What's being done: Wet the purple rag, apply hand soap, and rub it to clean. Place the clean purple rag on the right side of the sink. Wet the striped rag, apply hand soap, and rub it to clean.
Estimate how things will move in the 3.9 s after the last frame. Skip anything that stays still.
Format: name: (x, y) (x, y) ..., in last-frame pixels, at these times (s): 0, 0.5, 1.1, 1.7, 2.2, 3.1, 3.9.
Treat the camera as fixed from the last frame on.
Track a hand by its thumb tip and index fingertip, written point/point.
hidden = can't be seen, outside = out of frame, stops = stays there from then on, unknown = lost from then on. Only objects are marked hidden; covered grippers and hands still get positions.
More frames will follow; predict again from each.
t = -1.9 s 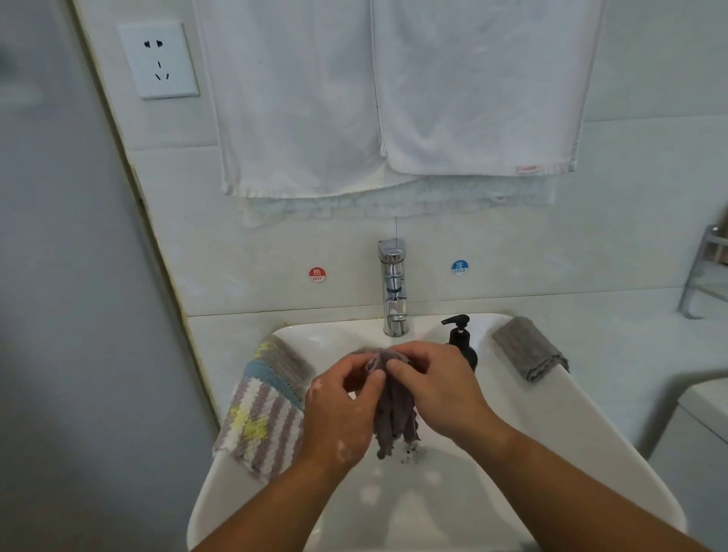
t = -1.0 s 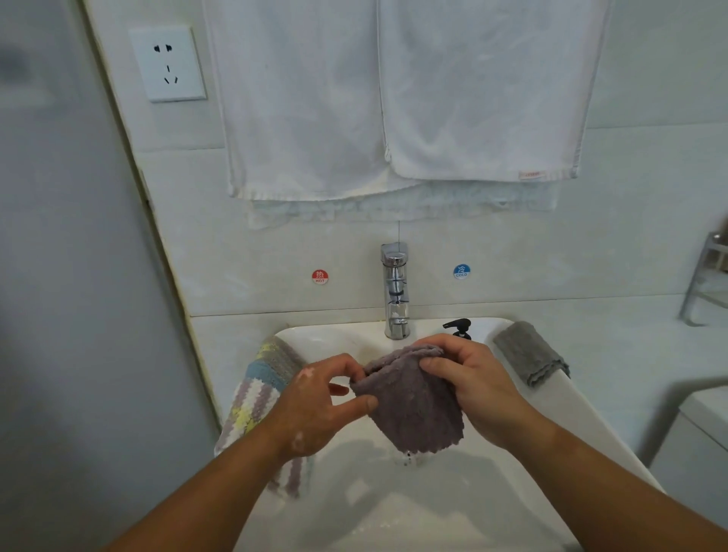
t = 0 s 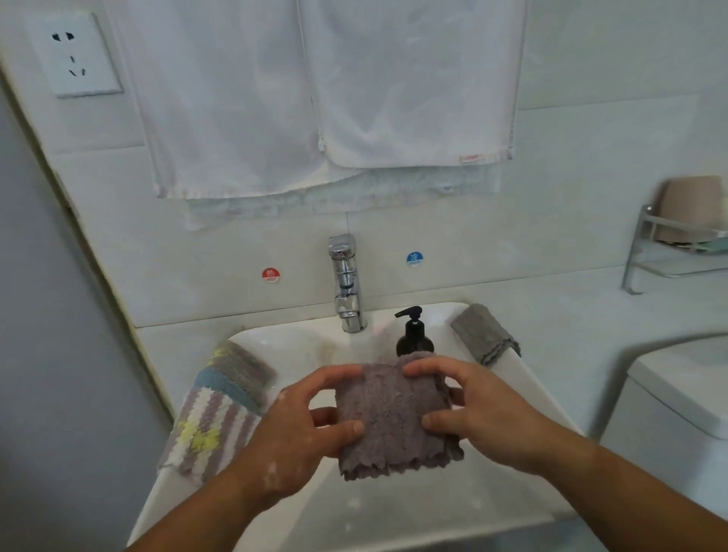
purple rag: (395, 418) (510, 345) (491, 334) stops
purple and white striped rag: (208, 437) (208, 437) (208, 437) (208, 437) (208, 437) (212, 440) (360, 476)
left hand: (367, 426)/(367, 376) (483, 347)/(476, 317) (484, 339)/(473, 311) (427, 411)/(423, 373) (178, 408)/(196, 391) (173, 399)/(167, 399) (313, 447)/(314, 437)
right hand: (419, 420)/(402, 373) (541, 349)/(518, 316) (523, 352)/(494, 325) (462, 371)/(438, 348) (275, 435)/(265, 415) (247, 413)/(247, 411) (396, 437)/(391, 426)

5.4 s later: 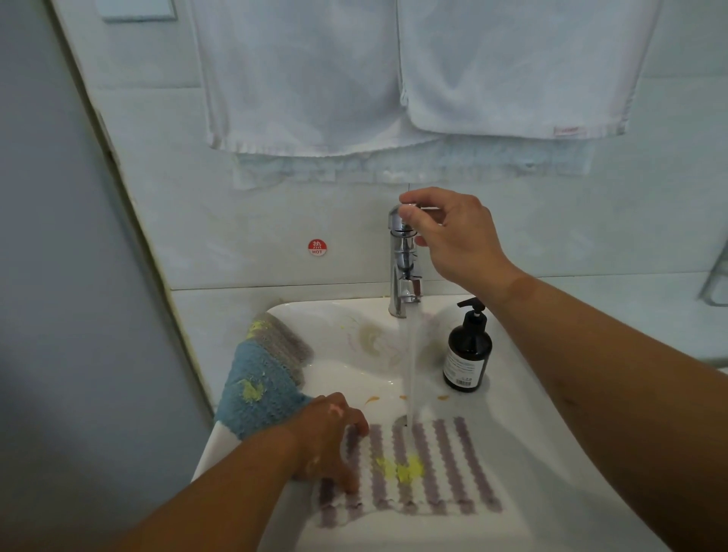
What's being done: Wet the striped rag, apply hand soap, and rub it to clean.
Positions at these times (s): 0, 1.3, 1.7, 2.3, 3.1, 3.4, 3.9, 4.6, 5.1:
black pump soap bottle: (468, 351) (468, 351) (468, 351) (468, 351) (468, 351) (468, 351) (467, 371) (479, 470) (484, 474)
right hand: (403, 204)/(399, 199) (403, 203)/(399, 197) (403, 202)/(399, 196) (402, 204)/(400, 197) (430, 242)/(432, 214) (469, 326)/(486, 282) (446, 378)/(453, 353) (454, 493)/(394, 412) (457, 499)/(407, 431)

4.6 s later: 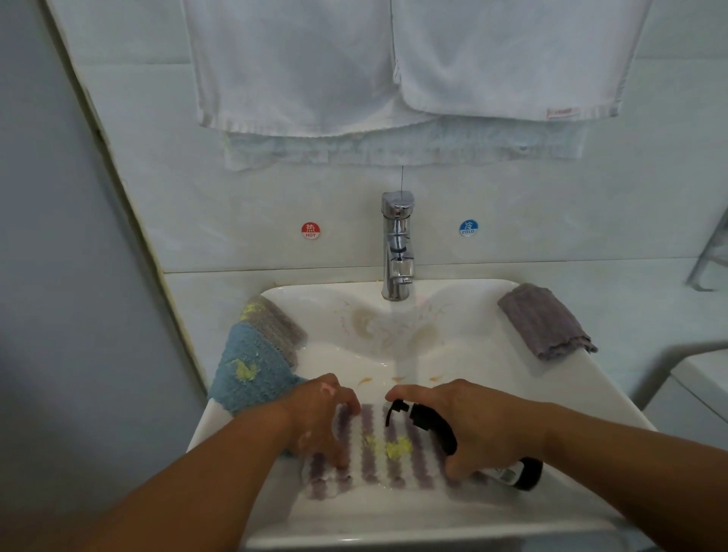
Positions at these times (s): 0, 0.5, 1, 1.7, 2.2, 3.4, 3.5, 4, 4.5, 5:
purple and white striped rag: (390, 448) (390, 450) (393, 446) (395, 447) (394, 446) (397, 399) (399, 379) (390, 325) (378, 322) (389, 337)
black pump soap bottle: (466, 444) (471, 447) (465, 367) (463, 334) (462, 323) stops
left hand: (350, 463)/(362, 403) (349, 460)/(362, 403) (351, 462)/(363, 403) (350, 461)/(363, 405) (351, 462)/(363, 404) (365, 388)/(369, 386) (370, 362)/(374, 365) (376, 311)/(386, 316) (363, 295)/(369, 296) (372, 306)/(383, 313)
right hand: (442, 467)/(385, 390) (445, 473)/(397, 408) (440, 375)/(425, 309) (446, 344)/(457, 301) (448, 385)/(481, 350) (432, 376)/(433, 379) (424, 352)/(422, 352) (396, 303)/(393, 308) (388, 323)/(381, 341) (391, 305)/(387, 332)

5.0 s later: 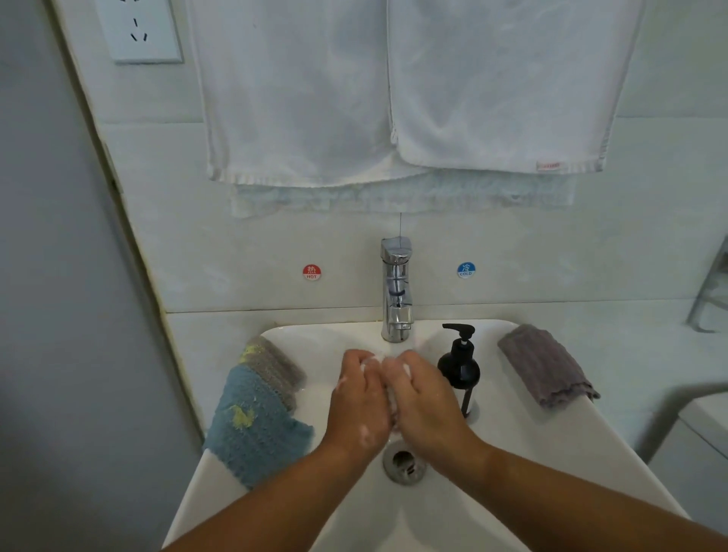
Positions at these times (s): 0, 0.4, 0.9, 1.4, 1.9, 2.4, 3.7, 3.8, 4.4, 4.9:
purple and white striped rag: (388, 385) (392, 395) (394, 377) (389, 382) (398, 381) (396, 381) (391, 402) (396, 398) (390, 391) (384, 390)
left hand: (371, 352)/(382, 359) (375, 359)/(386, 367) (393, 360)/(402, 367) (376, 351)/(386, 354) (385, 361)/(399, 374) (387, 361)/(396, 367) (373, 378)/(382, 387) (390, 389)/(401, 399) (376, 367)/(385, 370) (375, 373)/(380, 379)
right hand: (390, 352)/(386, 379) (391, 354)/(389, 373) (406, 358)/(394, 381) (393, 370)/(384, 392) (400, 353)/(395, 373) (400, 369)/(393, 380) (391, 378)/(386, 387) (404, 366)/(401, 369) (395, 378)/(392, 387) (386, 381)/(379, 384)

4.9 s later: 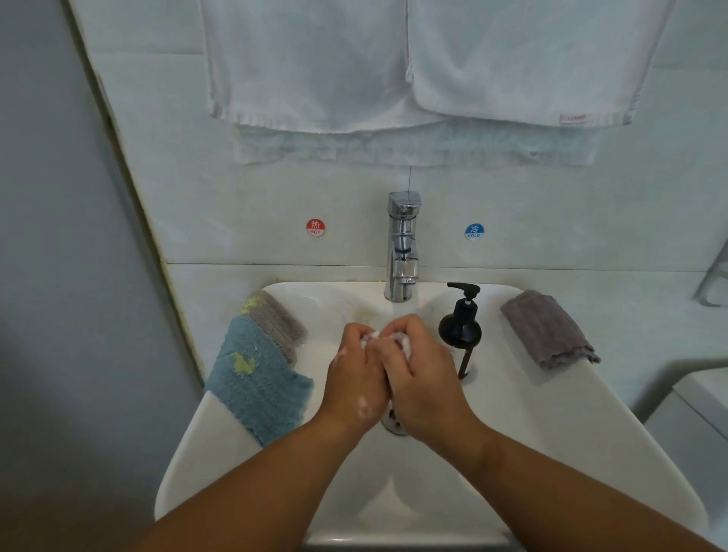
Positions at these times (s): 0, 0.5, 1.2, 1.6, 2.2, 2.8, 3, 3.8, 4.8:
purple and white striped rag: (386, 343) (399, 348) (392, 358) (394, 357) (407, 351) (389, 350) (408, 351) (398, 351) (407, 341)
left hand: (377, 326)/(381, 333) (392, 337)/(401, 345) (378, 324)/(385, 333) (382, 325)/(387, 332) (402, 335)/(409, 347) (373, 321)/(381, 329) (402, 334)/(410, 349) (387, 331)/(396, 346) (399, 315)/(412, 330)
right hand: (388, 333)/(381, 336) (409, 321)/(404, 323) (396, 333)/(390, 346) (401, 332)/(393, 340) (413, 326)/(410, 332) (395, 333)/(387, 339) (414, 320)/(409, 325) (406, 321)/(399, 325) (409, 324)/(402, 343)

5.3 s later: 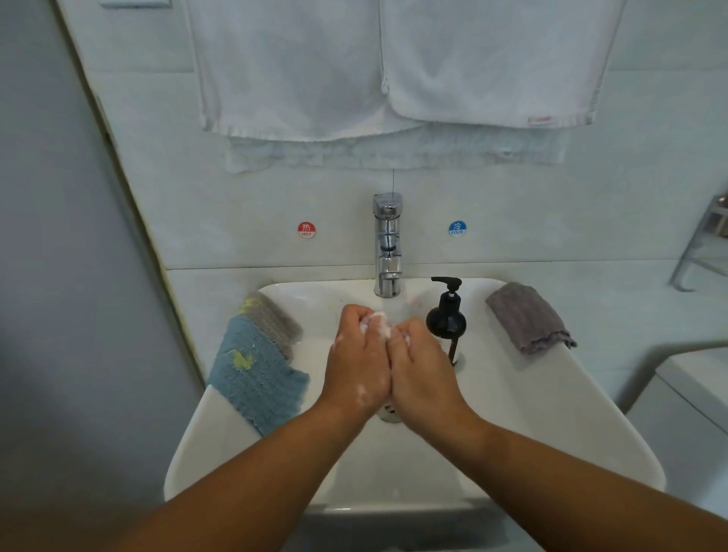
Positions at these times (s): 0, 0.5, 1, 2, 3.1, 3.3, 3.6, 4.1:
purple and white striped rag: (381, 329) (381, 327) (390, 344) (381, 371) (388, 341) (384, 337) (386, 328) (382, 336)
left hand: (374, 309)/(382, 315) (370, 315)/(379, 322) (383, 323)/(395, 339) (385, 357)/(381, 333) (374, 317)/(381, 322) (368, 304)/(370, 309) (379, 316)/(378, 315) (373, 316)/(372, 316)
right hand: (389, 323)/(384, 338) (389, 314)/(382, 326) (393, 306)/(386, 313) (379, 338)/(389, 328) (393, 300)/(388, 305) (390, 312)/(390, 323) (396, 311)/(394, 313) (382, 346)/(382, 356)

